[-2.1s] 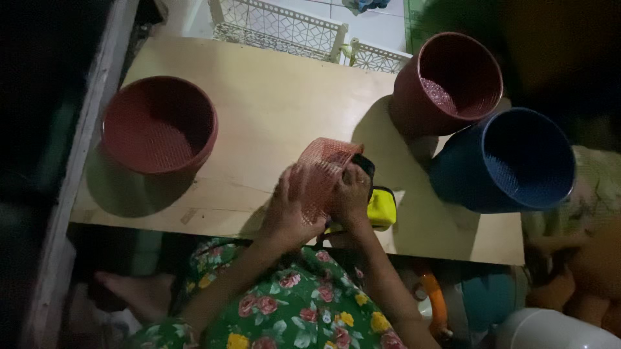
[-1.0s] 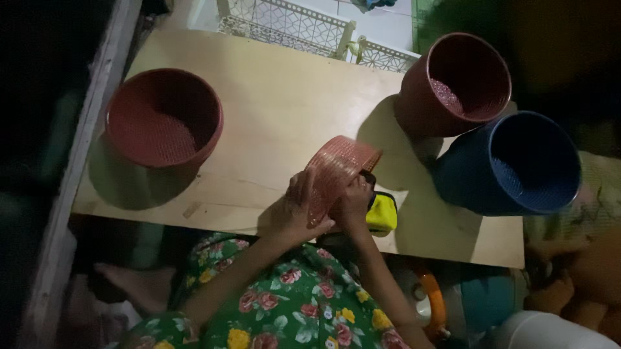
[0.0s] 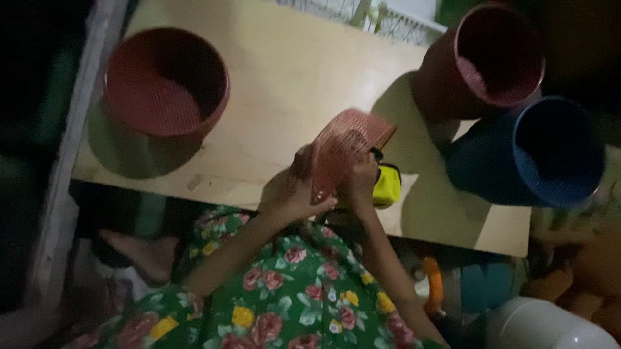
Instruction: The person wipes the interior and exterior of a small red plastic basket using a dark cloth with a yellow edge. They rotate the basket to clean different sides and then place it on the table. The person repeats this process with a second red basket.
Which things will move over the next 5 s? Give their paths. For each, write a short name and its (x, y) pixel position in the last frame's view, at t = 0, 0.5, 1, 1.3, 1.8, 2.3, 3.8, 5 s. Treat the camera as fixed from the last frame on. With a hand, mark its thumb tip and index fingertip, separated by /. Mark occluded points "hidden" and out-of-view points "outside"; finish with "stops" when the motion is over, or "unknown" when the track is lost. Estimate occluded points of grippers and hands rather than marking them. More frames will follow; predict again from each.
dark and yellow cloth: (383, 181) (386, 184) (391, 183) (376, 195) (394, 179) (375, 188) (381, 190) (365, 186)
left hand: (336, 200)/(320, 148) (330, 195)/(311, 129) (347, 210)/(317, 144) (337, 198)/(318, 138) (334, 193)/(318, 132) (338, 195)/(309, 135) (323, 195)/(303, 130) (316, 185)/(293, 125)
right hand: (337, 166)/(348, 145) (363, 164)/(363, 150) (348, 167)/(352, 159) (329, 189)/(326, 173) (350, 157)/(349, 147) (325, 191)/(326, 176) (350, 175)/(344, 160) (313, 189)/(312, 176)

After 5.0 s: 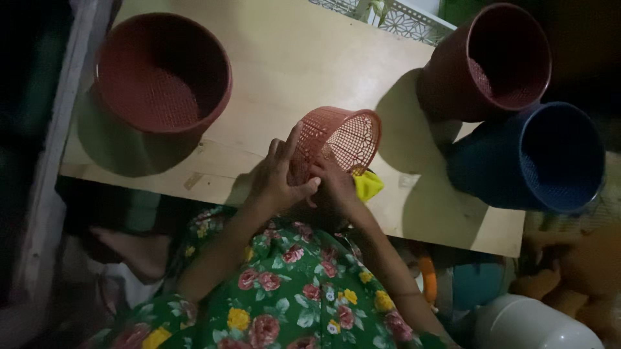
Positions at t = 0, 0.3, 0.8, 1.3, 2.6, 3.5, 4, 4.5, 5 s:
small red plastic basket: (337, 150) (339, 154) (343, 168) (346, 167) (339, 153) (334, 146) (327, 137) (324, 166) (320, 184)
dark and yellow cloth: (364, 186) (371, 188) (384, 185) (391, 198) (396, 201) (372, 197) (378, 200) (355, 233) (379, 161)
left hand: (317, 184)/(295, 122) (321, 192)/(308, 128) (322, 198)/(312, 133) (323, 205)/(320, 141) (328, 191)/(316, 129) (328, 189)/(299, 125) (329, 181)/(281, 122) (262, 130)/(275, 135) (305, 161)/(306, 163)
right hand: (312, 187)/(311, 175) (325, 146)/(326, 134) (348, 142)/(354, 128) (357, 146)/(361, 148) (362, 159)/(361, 149) (336, 177)/(332, 170) (322, 194)/(324, 178) (351, 195)/(349, 180) (347, 192)/(351, 175)

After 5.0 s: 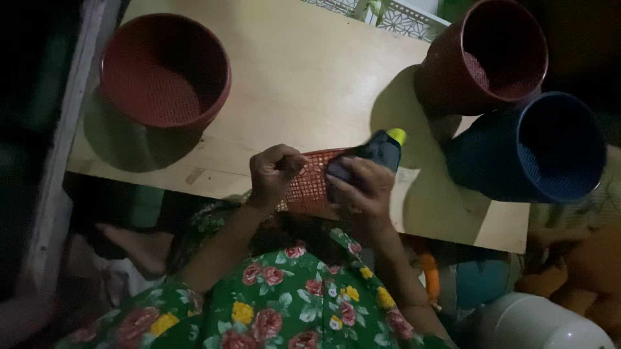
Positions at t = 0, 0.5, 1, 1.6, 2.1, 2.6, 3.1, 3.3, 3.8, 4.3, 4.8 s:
small red plastic basket: (315, 181) (326, 179) (328, 169) (329, 177) (328, 183) (327, 184) (324, 177) (314, 172) (313, 162) (311, 137) (319, 147)
dark and yellow cloth: (374, 157) (370, 176) (375, 187) (359, 181) (354, 178) (350, 180) (366, 189) (355, 189) (356, 177) (352, 177) (354, 183)
left hand: (300, 158)/(300, 161) (299, 157)/(299, 162) (283, 152)/(283, 164) (326, 180)/(308, 181) (321, 174)/(319, 168) (317, 168)/(317, 164) (302, 159)/(305, 157) (290, 152)/(295, 153) (282, 147)/(288, 147) (276, 139)/(274, 135) (299, 151)/(293, 146)
right hand: (342, 188)/(346, 172) (354, 193)/(355, 181) (386, 157)/(380, 143) (357, 172)/(370, 162) (346, 178)/(349, 173) (350, 188)/(349, 180) (373, 176)/(381, 169) (364, 165)/(365, 158) (363, 158)/(361, 153) (354, 162)/(364, 151) (356, 174)/(360, 167)

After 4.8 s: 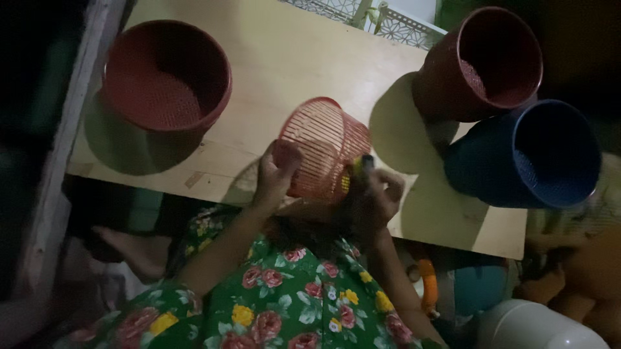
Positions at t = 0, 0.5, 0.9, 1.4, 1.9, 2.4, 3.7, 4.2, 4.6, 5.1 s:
small red plastic basket: (322, 150) (314, 146) (314, 152) (312, 158) (313, 160) (313, 172) (335, 165) (345, 181) (324, 162) (333, 164)
dark and yellow cloth: (357, 186) (366, 187) (350, 173) (345, 174) (347, 165) (379, 167) (374, 169) (393, 195) (368, 156) (371, 165)
left hand: (303, 154)/(296, 149) (290, 149)/(285, 143) (291, 150)/(288, 147) (287, 159)/(283, 153) (291, 167)/(286, 153) (283, 170)/(278, 154) (313, 183)/(312, 160) (318, 193)/(322, 172) (298, 167)/(298, 150) (315, 183)/(312, 169)
right hand: (359, 177)/(363, 170) (383, 175)/(388, 159) (352, 170)/(350, 156) (331, 184)/(331, 177) (337, 178)/(338, 167) (372, 167)/(375, 155) (344, 186)/(359, 173) (418, 175)/(414, 171) (366, 176)/(370, 158) (364, 199)/(382, 177)

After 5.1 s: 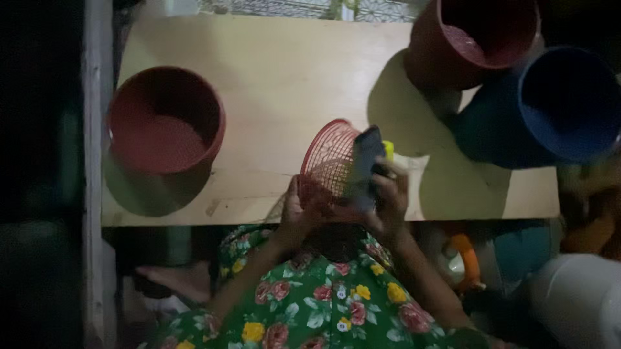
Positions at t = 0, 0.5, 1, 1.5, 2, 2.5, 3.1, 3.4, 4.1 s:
small red plastic basket: (334, 170) (311, 170) (315, 169) (327, 166) (316, 159) (334, 149) (328, 159) (319, 156) (324, 147)
dark and yellow cloth: (368, 165) (416, 166) (381, 154) (362, 190) (398, 160) (384, 160) (384, 162) (355, 195) hidden
left hand: (320, 193)/(316, 179) (291, 181)/(285, 166) (275, 174)/(287, 165) (328, 210)/(328, 186) (323, 217)/(337, 198) (309, 187)/(251, 155) (331, 198)/(303, 158) (328, 195)/(298, 154) (329, 195)/(285, 160)
right hand: (368, 200)/(381, 175) (406, 181)/(411, 178) (382, 164)/(383, 157) (360, 205)/(362, 193) (410, 156)/(409, 143) (376, 160)/(389, 143) (341, 158)/(344, 150) (321, 206)/(313, 197) (327, 187)/(320, 183)

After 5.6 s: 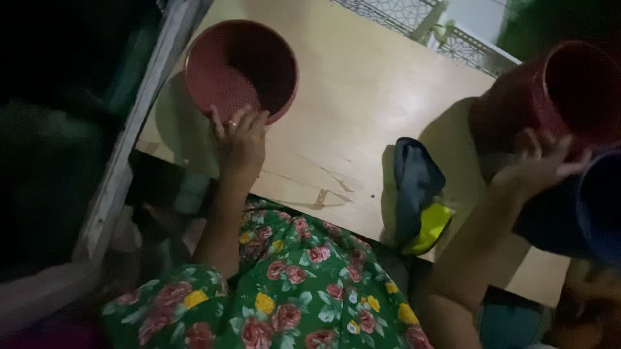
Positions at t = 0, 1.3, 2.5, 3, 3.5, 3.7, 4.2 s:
small red plastic basket: (580, 94) (358, 124) (388, 140) (381, 145) (378, 143) (383, 146) (388, 143)
dark and yellow cloth: (419, 194) (413, 197) (404, 191) (423, 203) (383, 201) (403, 205) (399, 195)
left hand: (266, 127)/(264, 113) (344, 177)/(341, 143) (370, 187)/(349, 135) (367, 193)/(357, 138) (366, 190)/(350, 135) (364, 189)/(354, 135) (370, 199)/(351, 140)
right hand: (557, 142)/(586, 148) (398, 164)/(414, 162) (359, 155)/(367, 142) (386, 170)/(393, 156) (358, 190)/(352, 176) (368, 177)/(373, 164) (353, 167)/(358, 155)

